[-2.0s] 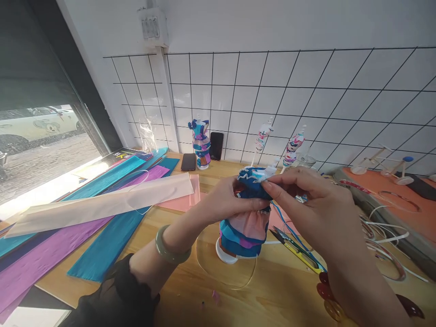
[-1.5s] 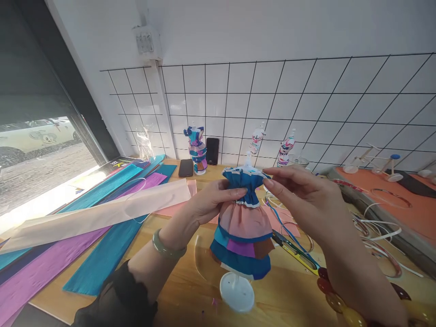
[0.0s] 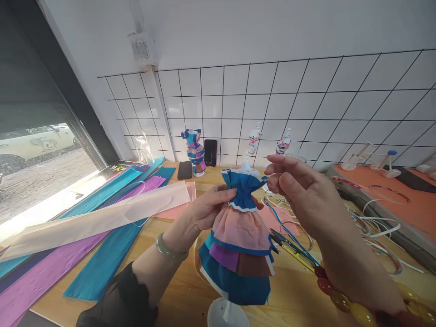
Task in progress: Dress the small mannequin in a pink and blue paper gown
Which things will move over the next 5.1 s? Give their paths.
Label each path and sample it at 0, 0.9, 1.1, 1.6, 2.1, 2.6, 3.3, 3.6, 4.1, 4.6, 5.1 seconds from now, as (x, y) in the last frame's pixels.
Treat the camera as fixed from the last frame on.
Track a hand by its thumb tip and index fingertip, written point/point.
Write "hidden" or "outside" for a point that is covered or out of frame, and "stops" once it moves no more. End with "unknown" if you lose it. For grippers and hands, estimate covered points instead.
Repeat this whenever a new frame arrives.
small mannequin in pink and blue paper gown: (240, 231) (240, 241) (245, 249) (244, 241) (243, 239) (237, 231) (242, 235) (245, 236) (247, 238) stops
left hand: (237, 192)/(253, 190) (242, 211)/(259, 207) (250, 224)/(265, 216) (257, 215)/(238, 166) (260, 212)/(242, 165) (253, 202)/(236, 162) (253, 206)/(245, 163) (255, 207)/(245, 163) (257, 202)/(243, 162) (256, 201)/(247, 164) (263, 212)/(248, 164)
right hand: (269, 173)/(267, 162) (269, 174)/(261, 182) (262, 178)/(254, 179) (262, 176)/(258, 182) (265, 176)/(258, 178) (264, 203)/(260, 198) (263, 198)/(259, 199) (261, 195)/(260, 195) (263, 196)/(256, 193) (266, 201)/(262, 198) (261, 199)/(261, 191)

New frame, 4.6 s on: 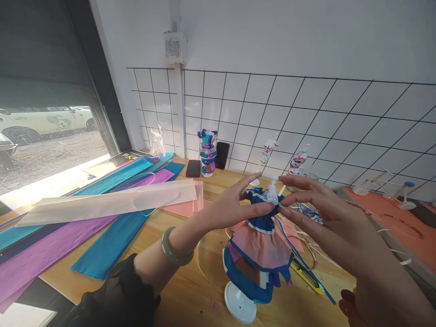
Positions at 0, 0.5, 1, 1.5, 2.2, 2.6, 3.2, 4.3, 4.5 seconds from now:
left hand: (274, 209)/(264, 172) (280, 221)/(267, 172) (270, 210)/(262, 169) (268, 214)/(269, 175) (264, 210)/(276, 178) (267, 213)/(279, 181) (258, 198)/(260, 170) (263, 203)/(261, 167) (262, 201)/(260, 167)
right hand: (284, 210)/(279, 207) (279, 208)/(280, 201) (286, 209)/(284, 201) (286, 204)/(285, 197) (281, 210)/(281, 211) (282, 205)/(279, 208) (283, 204)/(281, 202) (275, 204)/(270, 213) (277, 201)/(278, 208)

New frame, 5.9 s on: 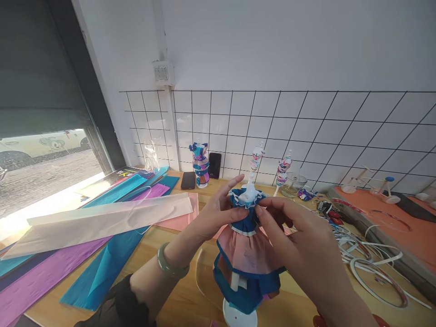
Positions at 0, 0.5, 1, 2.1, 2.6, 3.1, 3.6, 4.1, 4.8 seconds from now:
small mannequin in pink and blue paper gown: (247, 248) (250, 249) (253, 245) (242, 247) (240, 246) (239, 241) (243, 241) (239, 242) (235, 242)
left hand: (249, 213)/(244, 175) (251, 217)/(245, 175) (256, 220)/(244, 175) (240, 202)/(245, 178) (238, 202)/(242, 176) (243, 201)/(237, 172) (250, 206)/(239, 173) (247, 205)/(241, 176) (241, 202)/(241, 177)
right hand: (261, 210)/(256, 209) (263, 211)/(257, 214) (265, 209)/(259, 209) (254, 203)/(268, 196) (249, 209)/(267, 196) (260, 204)/(271, 206) (250, 212)/(253, 225) (247, 209)/(268, 227) (247, 207)/(258, 229)

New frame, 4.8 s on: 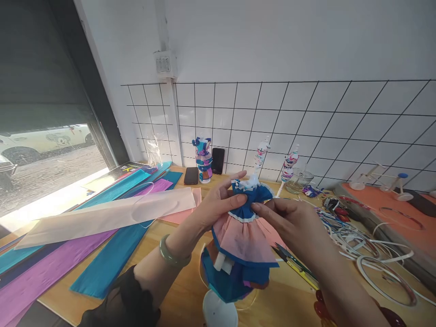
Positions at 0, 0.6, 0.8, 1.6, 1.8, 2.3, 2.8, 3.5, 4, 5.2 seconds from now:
small mannequin in pink and blue paper gown: (240, 237) (246, 227) (242, 224) (240, 226) (240, 225) (234, 226) (237, 228) (239, 228) (243, 225) (261, 218)
left hand: (247, 197)/(247, 172) (257, 198)/(237, 166) (249, 191)/(236, 165) (242, 191)/(237, 166) (242, 190)/(236, 165) (234, 183)/(237, 165) (241, 189)/(238, 166) (243, 191)/(238, 166) (259, 199)/(240, 167) (253, 193)/(248, 179)
right hand: (252, 203)/(264, 225) (257, 210)/(250, 205) (261, 207)/(253, 212) (258, 208)/(254, 215) (259, 209)/(257, 222) (269, 209)/(275, 226) (262, 215)/(255, 214) (274, 204)/(268, 207) (253, 217)/(246, 214) (268, 190)/(264, 198)

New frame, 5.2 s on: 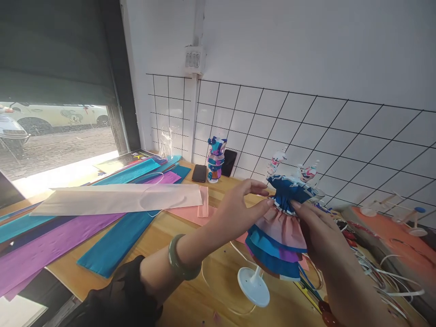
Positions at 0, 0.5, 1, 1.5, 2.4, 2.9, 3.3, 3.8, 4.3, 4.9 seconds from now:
small mannequin in pink and blue paper gown: (278, 227) (283, 231) (276, 232) (272, 223) (279, 235) (262, 214) (256, 206) (259, 207) (251, 197) (245, 198)
left hand: (274, 202)/(269, 186) (280, 204)/(280, 204) (273, 204)/(274, 202) (268, 197)/(275, 206) (281, 211)/(286, 213) (263, 197)/(261, 205) (258, 196)/(256, 201) (260, 194)/(258, 202) (252, 188)/(253, 193) (245, 187)/(244, 195)
right hand: (288, 201)/(283, 208) (289, 200)/(278, 202) (283, 203)/(269, 202) (275, 202)/(269, 207) (288, 212)/(277, 211) (269, 196)/(265, 206) (264, 194)/(257, 196) (264, 195)/(260, 202) (256, 186)/(254, 196) (249, 185)/(246, 194)

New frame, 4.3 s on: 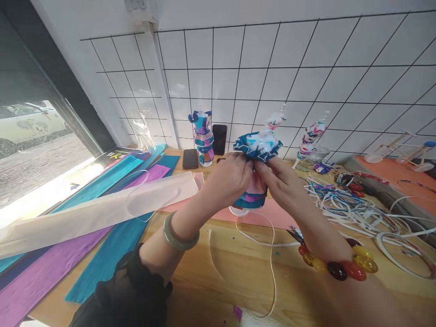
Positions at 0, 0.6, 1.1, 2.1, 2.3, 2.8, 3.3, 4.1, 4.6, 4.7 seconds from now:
small mannequin in pink and blue paper gown: (253, 178) (246, 179) (242, 179) (239, 180) (238, 181) (241, 181) (245, 182) (250, 188) stops
left hand: (253, 167)/(254, 172) (244, 167)/(244, 175) (238, 163)/(240, 176) (239, 160)/(244, 158) (239, 154)/(248, 157) (240, 161)/(247, 149) (248, 163)/(253, 148) (253, 163)/(257, 146) (253, 166)/(253, 144) (255, 162)/(243, 139)
right hand: (258, 163)/(256, 175) (248, 164)/(246, 175) (246, 165)/(244, 171) (246, 167)/(241, 163) (246, 169)/(241, 168) (246, 168)/(241, 164) (253, 162)/(246, 161) (257, 159)/(253, 165) stops

